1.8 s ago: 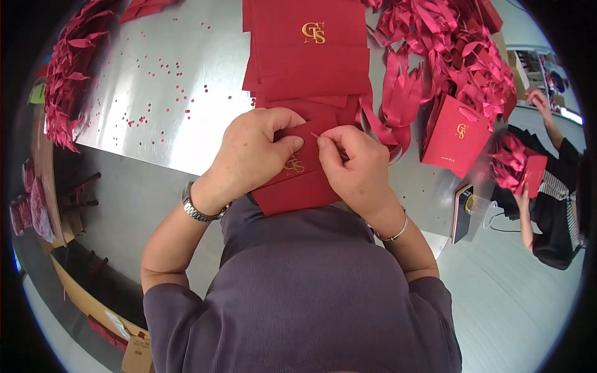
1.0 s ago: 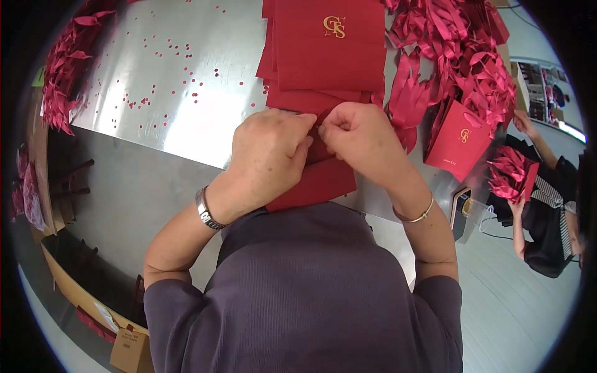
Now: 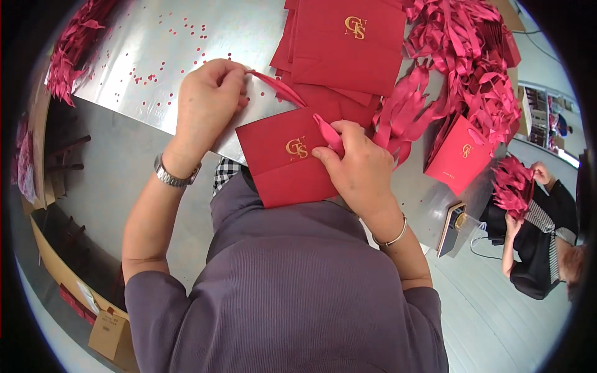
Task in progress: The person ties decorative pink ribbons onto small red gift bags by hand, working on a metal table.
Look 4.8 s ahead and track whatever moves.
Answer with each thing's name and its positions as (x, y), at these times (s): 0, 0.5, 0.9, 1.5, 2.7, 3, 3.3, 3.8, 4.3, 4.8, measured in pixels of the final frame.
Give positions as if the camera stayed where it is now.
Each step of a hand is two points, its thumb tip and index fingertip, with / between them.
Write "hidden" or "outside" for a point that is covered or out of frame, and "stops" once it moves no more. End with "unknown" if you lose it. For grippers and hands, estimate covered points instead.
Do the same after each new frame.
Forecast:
red paper gift bag with gold logo: (293, 159) (299, 156) (297, 153) (274, 165) (265, 174) (262, 172) (263, 169) (257, 168) (256, 174) (260, 167)
pink satin ribbon: (326, 132) (348, 145) (366, 161) (318, 128) (271, 94) (266, 97) (269, 97) (300, 114) (288, 105) (292, 100)
left hand: (240, 73)/(246, 71) (258, 133)/(252, 124) (252, 132)/(246, 122) (253, 148)/(252, 141) (243, 146)/(247, 137) (240, 139)/(243, 134) (238, 137)/(239, 132) (237, 138)/(239, 132) (237, 136)/(236, 130) (236, 133)/(234, 128)
right hand: (318, 151)/(337, 129) (374, 181)/(381, 148) (426, 266)/(424, 232) (280, 171)/(280, 146) (262, 143)/(268, 136) (260, 142)/(266, 132) (264, 148)/(266, 139) (259, 142)/(262, 139) (250, 131)/(254, 129) (251, 128)/(250, 117)

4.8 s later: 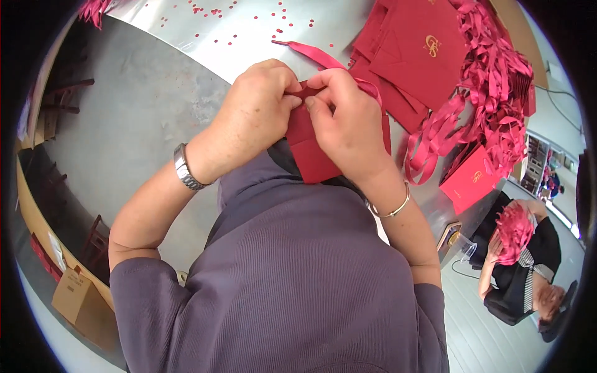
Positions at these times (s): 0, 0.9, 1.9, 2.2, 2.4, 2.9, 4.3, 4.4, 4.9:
red paper gift bag with gold logo: (309, 140) (315, 146) (328, 132) (328, 128) (323, 127) (325, 129) (367, 134) (372, 134) (354, 140)
pink satin ribbon: (362, 86) (371, 103) (321, 95) (323, 92) (317, 90) (321, 83) (401, 68) (399, 62) (387, 69)
left hand: (292, 99)/(291, 94) (297, 108)/(306, 101) (290, 4)/outside (316, 48)/(317, 46) (318, 29)/(320, 27) (317, 87)/(308, 78) (316, 76)/(332, 64) (361, 100)/(371, 82) (358, 111)/(358, 100)
right hand: (312, 98)/(315, 87) (305, 119)/(322, 95) (339, 173)/(365, 136) (341, 173)/(360, 139) (338, 172)/(356, 138) (335, 174)/(352, 143) (445, 114)/(446, 112) (445, 114)/(448, 113) (401, 128)/(407, 124)

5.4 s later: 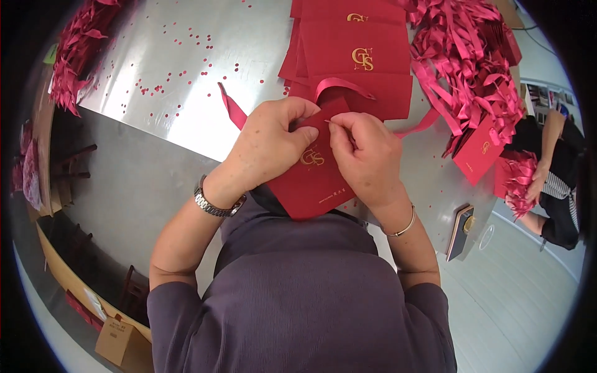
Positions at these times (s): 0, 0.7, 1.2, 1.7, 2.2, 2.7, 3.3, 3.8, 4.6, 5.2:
red paper gift bag with gold logo: (315, 166) (314, 169) (312, 167) (313, 168) (313, 170) (313, 173) (315, 168) (320, 165) (295, 179) (291, 179)
pink satin ribbon: (420, 125) (412, 124) (410, 123) (407, 119) (415, 124) (345, 146) (344, 143) (376, 167) (342, 139) (333, 121)
left hand: (313, 132)/(314, 117) (312, 131)/(316, 115) (312, 130)/(312, 119) (310, 132)/(315, 119) (323, 124)/(329, 125) (318, 127)/(325, 122) (273, 153)/(278, 134) (272, 149)/(273, 132) (270, 158)/(268, 147) (267, 152)/(273, 137)
right hand: (334, 126)/(338, 123) (331, 136)/(334, 137) (332, 130)/(334, 129) (324, 125)/(334, 125) (333, 141)/(344, 122) (328, 156)/(349, 112) (341, 163)/(361, 111) (431, 225)/(423, 207) (296, 171)/(303, 171) (286, 153)/(307, 160)

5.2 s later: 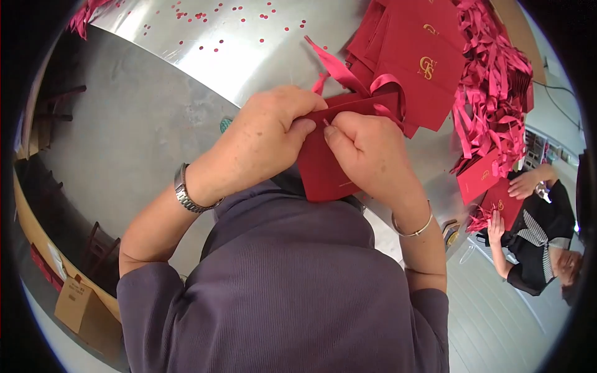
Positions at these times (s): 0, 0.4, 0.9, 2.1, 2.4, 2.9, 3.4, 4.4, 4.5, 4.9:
red paper gift bag with gold logo: (326, 157) (332, 154) (315, 156) (335, 139) (329, 127) (324, 136) (310, 115) (379, 176) (405, 188) (479, 177)
pink satin ribbon: (384, 79) (382, 75) (373, 62) (357, 64) (349, 54) hidden hidden hidden hidden hidden
pink satin ribbon: (384, 112) (343, 72) (379, 110) (330, 112) (322, 97) (311, 104) (298, 83) (406, 155) (435, 175) (503, 176)
left hand: (307, 122)/(319, 108) (307, 115)/(317, 102) (298, 121)/(318, 109) (237, 15)/outside (301, 45)/(311, 40) (247, 72)/(256, 51) (264, 100)/(260, 78) (330, 117)/(336, 104) (345, 129)/(351, 116) (322, 134)/(327, 133)
right hand: (329, 128)/(345, 142) (326, 125)/(333, 140) (320, 127)/(336, 136) (341, 178)/(369, 142) (338, 171)/(364, 134) (321, 170)/(348, 136) (499, 244)/(511, 259) (401, 200)/(405, 185) (422, 210)/(424, 199) (477, 202)/(483, 204)

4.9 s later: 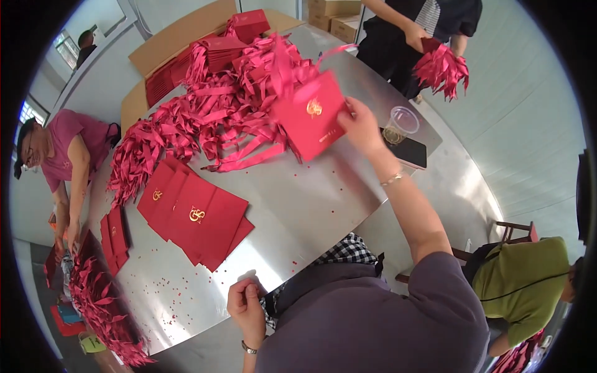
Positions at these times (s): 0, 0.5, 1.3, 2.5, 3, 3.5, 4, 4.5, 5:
red paper gift bag with gold logo: (313, 116) (317, 130) stops
pink satin ribbon: (300, 91) (302, 112) hidden (304, 103) stops
pink satin ribbon: hidden hidden (256, 166) (272, 217) (275, 220) (264, 219) (265, 224) (278, 246) (277, 246)
red paper gift bag with gold logo: (205, 222) (205, 222) (205, 222) (205, 222) (205, 222) (205, 222) (205, 222) (210, 222) (217, 237)
left hand: (251, 284)/(251, 280) (257, 293)/(256, 291) (264, 292)/(263, 288) (236, 283)/(238, 273) (248, 280)/(253, 280) (253, 282)/(260, 278) (270, 270)/(268, 263) (196, 218)/(177, 208) (200, 242)/(187, 232)
right hand: (340, 116)/(347, 100) (305, 156)/(324, 121) (309, 139)/(312, 111) (254, 282)/(251, 277) (248, 289)/(246, 283) (242, 277)/(236, 274) (263, 251)/(254, 250) (250, 228)/(247, 223) (257, 237)/(251, 231)

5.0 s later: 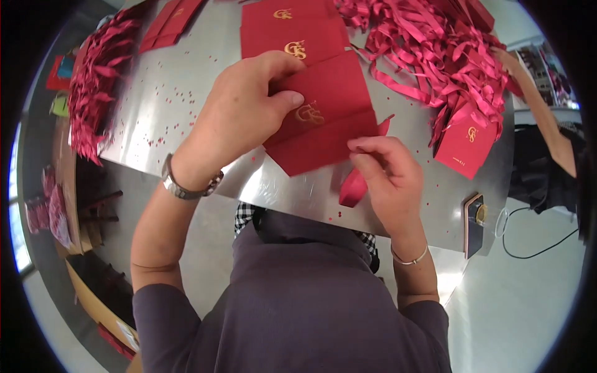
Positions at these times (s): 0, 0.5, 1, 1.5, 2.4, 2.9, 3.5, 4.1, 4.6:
pink satin ribbon: (354, 186) (384, 171) (385, 167) (390, 144) (326, 168) (360, 181) (371, 202) (329, 171) (300, 145)
red paper gift bag with gold logo: (315, 114) (301, 189) (301, 191) (304, 186) (303, 198) (310, 198) (310, 199) (295, 208) (296, 207)
left hand: (292, 96)/(290, 72) (291, 156)/(294, 142) (294, 162)/(300, 148) (295, 163)/(303, 145) (252, 133)/(257, 130) (269, 183)/(264, 177) (266, 180)/(265, 173) (269, 190)/(270, 180) (268, 187)/(272, 177)
right hand: (352, 160)/(354, 148) (316, 159)/(319, 158) (314, 160)/(320, 161) (311, 151)/(323, 152) (318, 179)/(323, 154) (378, 208)/(376, 169) (433, 295)/(420, 262) (283, 194)/(299, 201) (285, 187)/(300, 192)

